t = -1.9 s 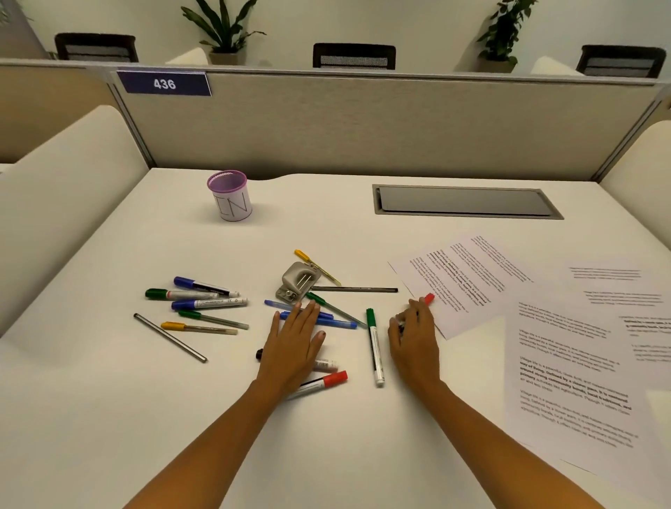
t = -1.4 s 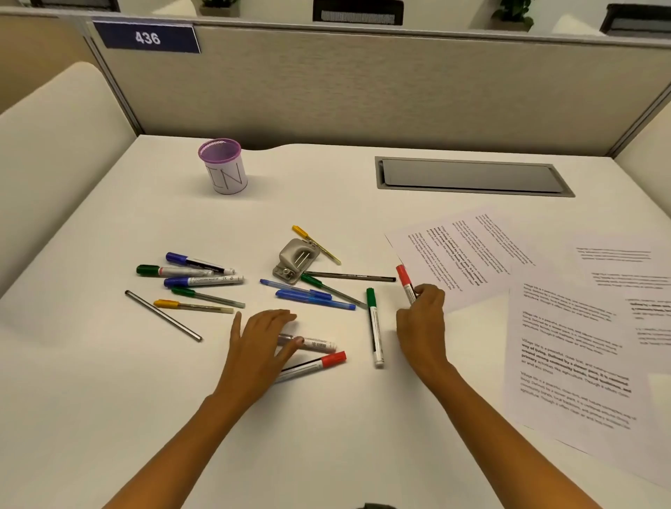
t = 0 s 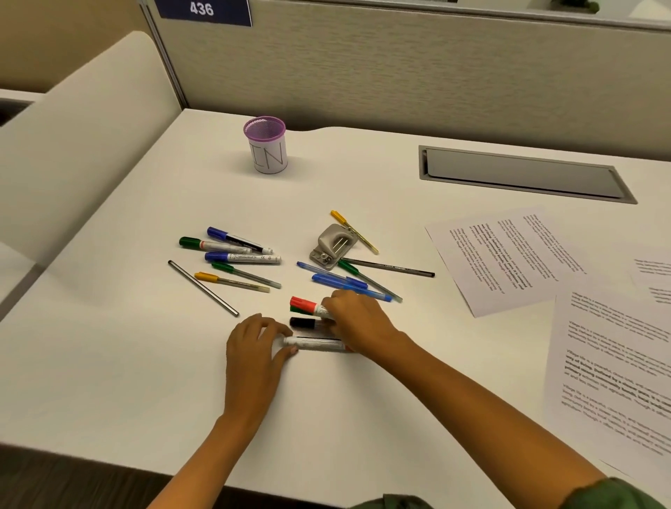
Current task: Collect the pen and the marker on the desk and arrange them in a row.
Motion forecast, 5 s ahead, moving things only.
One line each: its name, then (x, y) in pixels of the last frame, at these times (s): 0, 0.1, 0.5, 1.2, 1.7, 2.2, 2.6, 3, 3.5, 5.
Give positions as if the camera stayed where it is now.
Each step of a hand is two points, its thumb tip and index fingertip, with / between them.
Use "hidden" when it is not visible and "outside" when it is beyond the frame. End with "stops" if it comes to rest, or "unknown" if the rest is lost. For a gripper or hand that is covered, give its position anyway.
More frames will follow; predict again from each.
bunch of markers and pens: (320, 313) (325, 313) (384, 312) (367, 314) (321, 258) (235, 237) (227, 244) (243, 239) (270, 211) (241, 272)
red-capped marker: (327, 312) (333, 311) (388, 308) (377, 307) hidden hidden hidden hidden hidden hidden
green-capped marker: (320, 315) (331, 311) (389, 291) hidden hidden hidden hidden hidden hidden hidden
black-capped marker: (323, 325) (331, 323) (383, 326) (363, 319) (318, 269) hidden hidden hidden hidden hidden
red-capped marker: (320, 344) (319, 341) (321, 318) (361, 319) hidden hidden hidden hidden hidden hidden
slim blue-capped marker: (239, 240) (239, 240) (239, 240) (239, 240) (239, 240) (229, 236) (222, 233) hidden hidden hidden
left hand: (295, 348)/(287, 335) (294, 348)/(286, 337) (301, 335)/(291, 337) (341, 332)/(334, 335) (250, 317)/(229, 295) (248, 315)/(206, 299) (230, 307)/(196, 286) (225, 300)/(194, 278) (225, 300)/(196, 277) (186, 273)/(180, 268)
right hand: (320, 321)/(323, 307) (330, 320)/(337, 308) (362, 317)/(371, 318) (346, 302)/(349, 306) (302, 265)/(308, 255) (233, 253)/(237, 230) (229, 257)/(231, 232) (245, 261)/(252, 224) (251, 226)/(262, 213) (241, 281)/(245, 261)

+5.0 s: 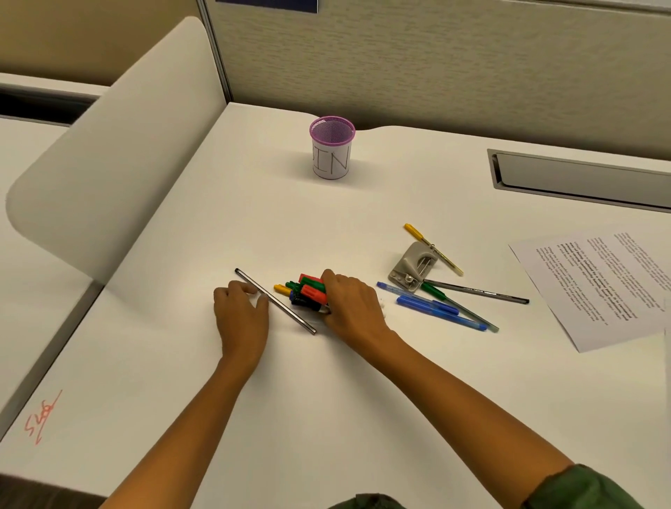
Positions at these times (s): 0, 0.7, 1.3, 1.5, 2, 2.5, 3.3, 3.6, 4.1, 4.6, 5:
bunch of markers and pens: (320, 296) (388, 300) (419, 332) (419, 340) (418, 344) (405, 335) (392, 333) (386, 336) (381, 339) (374, 341) (371, 341)
yellow pen: (306, 299) (372, 296) (400, 300) hidden hidden hidden hidden hidden hidden hidden hidden
silver striped pencil: (276, 301) (294, 292) hidden hidden hidden hidden hidden hidden hidden hidden hidden
clear blue pen: (417, 298) (417, 298) (417, 298) (417, 298) (417, 298) (417, 298) (462, 323) (483, 331) (483, 331) (483, 331) (463, 348)
blue pen: (441, 314) (441, 314) (441, 314) (441, 314) (441, 314) (441, 314) (443, 323) (446, 324) (449, 327) (443, 320) (448, 315)
green pen: (459, 306) (459, 306) (459, 306) (459, 306) (459, 306) (455, 304) (457, 319) (478, 315) (491, 319) (458, 319) (434, 319)
dark striped pencil: (477, 292) (477, 292) (477, 292) (477, 292) (477, 292) (476, 292) (475, 320) (475, 332) (491, 320) (448, 327) (434, 317)
left hand: (260, 296)/(253, 290) (283, 301)/(299, 297) (443, 313)/(433, 307) (444, 318)/(446, 319) (434, 309)/(444, 307) (422, 312)/(431, 314) (413, 315)/(418, 316) (402, 316)/(412, 319) (397, 318)/(406, 320) (392, 319)/(402, 323) (388, 320)/(397, 322)
right hand: (321, 306)/(323, 283) (375, 318)/(392, 299) (411, 312)/(409, 306) (406, 330)/(415, 315) (409, 324)/(419, 287) (444, 311)/(454, 278) (443, 330)/(450, 313) (460, 328)/(466, 313) (476, 314)/(484, 306) (424, 315)/(447, 337) (420, 328)/(441, 316)

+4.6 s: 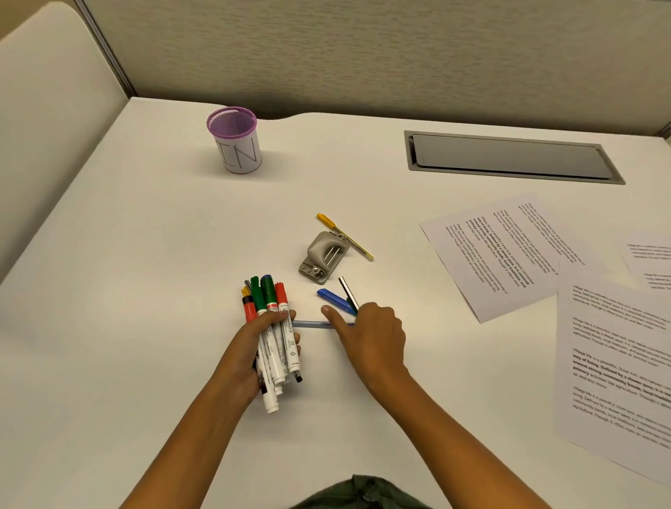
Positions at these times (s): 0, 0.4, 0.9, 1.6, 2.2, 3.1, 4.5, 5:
bunch of markers and pens: (270, 339) (267, 339) (268, 339) (268, 336) (276, 337) (276, 311) (281, 273) (268, 236)
clear blue pen: (323, 324) (324, 340) (342, 327) (371, 306) hidden hidden hidden hidden
blue pen: (349, 307) (357, 302) (347, 300) (361, 299) (353, 213) (318, 281) hidden hidden
green pen: (370, 304) (347, 306) (387, 308) (371, 302) (356, 209) (322, 266) hidden hidden
dark striped pencil: (362, 313) (351, 304) (395, 315) (382, 303) (357, 211) (327, 284) hidden hidden
yellow pen: (345, 237) (345, 237) (345, 237) (345, 237) (342, 234) (305, 261) hidden hidden
left hand: (288, 314)/(300, 316) (284, 316)/(295, 317) (285, 314)/(295, 316) (286, 313)/(296, 314) (293, 316)/(304, 314) (294, 291)/(289, 275) (250, 264)/(283, 244) (254, 236)/(259, 206)
right hand: (326, 305)/(353, 324) (329, 318)/(351, 303) (359, 307)/(371, 303) (358, 310)/(354, 294) (333, 228)/(350, 222) (283, 252)/(292, 270) (249, 267)/(272, 249) (238, 252)/(274, 217)

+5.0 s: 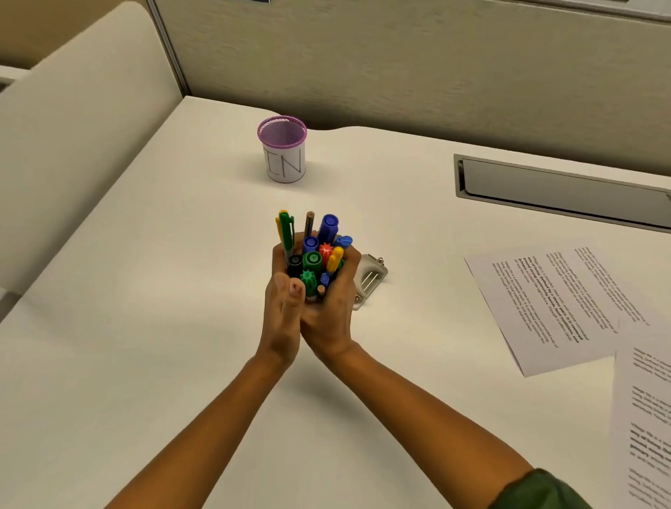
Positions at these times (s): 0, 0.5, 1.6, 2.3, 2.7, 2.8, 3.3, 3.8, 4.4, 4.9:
bunch of markers and pens: (316, 262) (313, 294) (303, 300) (288, 295) (206, 297) (201, 299) (206, 298) (210, 305) stops
left hand: (304, 264)/(310, 230) (322, 298)/(308, 258) (334, 300)/(293, 256) (305, 287)/(273, 266) (214, 278)/(194, 271) (206, 281)/(187, 276) (216, 267)/(181, 262) (181, 271)/(165, 265) (160, 264)/(159, 259) (167, 266)/(165, 256)
right hand: (282, 275)/(322, 242) (281, 294)/(312, 261) (275, 297)/(292, 274) (249, 305)/(248, 291) (175, 327)/(187, 292) (166, 340)/(190, 293) (166, 319)/(215, 274) (176, 306)/(219, 270) (190, 289)/(224, 266) (206, 288)/(236, 257)

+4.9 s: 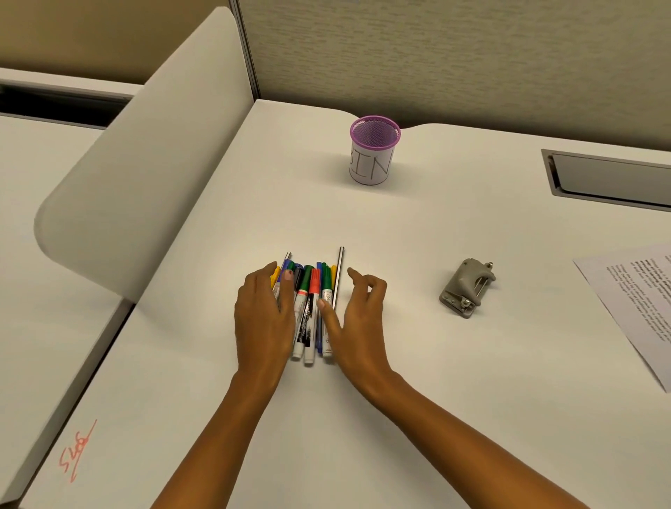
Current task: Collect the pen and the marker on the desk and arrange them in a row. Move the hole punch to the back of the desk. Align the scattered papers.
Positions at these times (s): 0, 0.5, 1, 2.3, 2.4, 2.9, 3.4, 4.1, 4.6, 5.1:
grey hole punch: (467, 287) (467, 287) (473, 286) (623, 205) (621, 206) stops
printed paper sheet: (637, 304) (637, 304) (637, 304) (637, 304) (637, 304) (637, 304) (642, 308) (614, 364) stops
left hand: (288, 275)/(278, 264) (420, 312)/(416, 276) (428, 316)/(415, 279) (543, 301)/(521, 267) (542, 301)/(522, 268) (540, 302)/(524, 268) (564, 330)/(531, 291) (631, 401)/(597, 347) (631, 405)/(614, 353) (651, 416)/(633, 362)
right hand: (325, 297)/(350, 264) (436, 305)/(484, 248) (454, 305)/(500, 257) (603, 195)/(666, 205) (601, 196)/(663, 205) (635, 213)/outside (652, 334)/outside outside outside outside

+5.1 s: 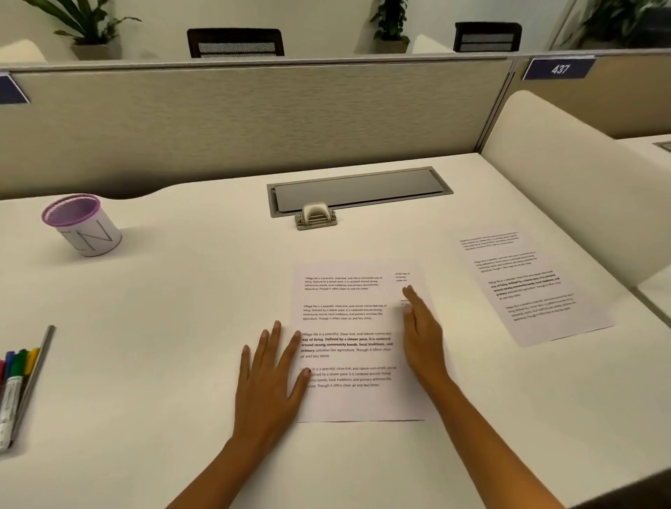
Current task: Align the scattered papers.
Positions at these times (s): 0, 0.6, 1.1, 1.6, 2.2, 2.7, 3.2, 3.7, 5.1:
printed paper sheet: (349, 334) (349, 334) (349, 334) (349, 334) (349, 334) (368, 404) (375, 405) (376, 384) (345, 272)
printed paper sheet: (414, 336) (455, 388) (455, 388) (455, 388) (455, 388) (394, 403) (397, 402) (395, 382) (358, 274)
printed paper sheet: (518, 281) (474, 289) (444, 302) (444, 308) (401, 268) (359, 324) (364, 321) (352, 284) (335, 270)
left hand: (304, 368)/(295, 330) (353, 361)/(331, 330) (352, 354)/(321, 333) (352, 354)/(313, 335) (313, 336)/(302, 326) (315, 332)/(312, 324) (328, 331)/(319, 324) (297, 316)/(292, 306) (301, 277)/(294, 281)
right hand: (410, 308)/(406, 289) (498, 322)/(497, 291) (494, 315)/(507, 299) (496, 313)/(525, 304) (480, 260)/(487, 251) (422, 335)/(454, 326) (416, 334)/(439, 319) (428, 290)/(425, 270) (415, 275)/(416, 271)

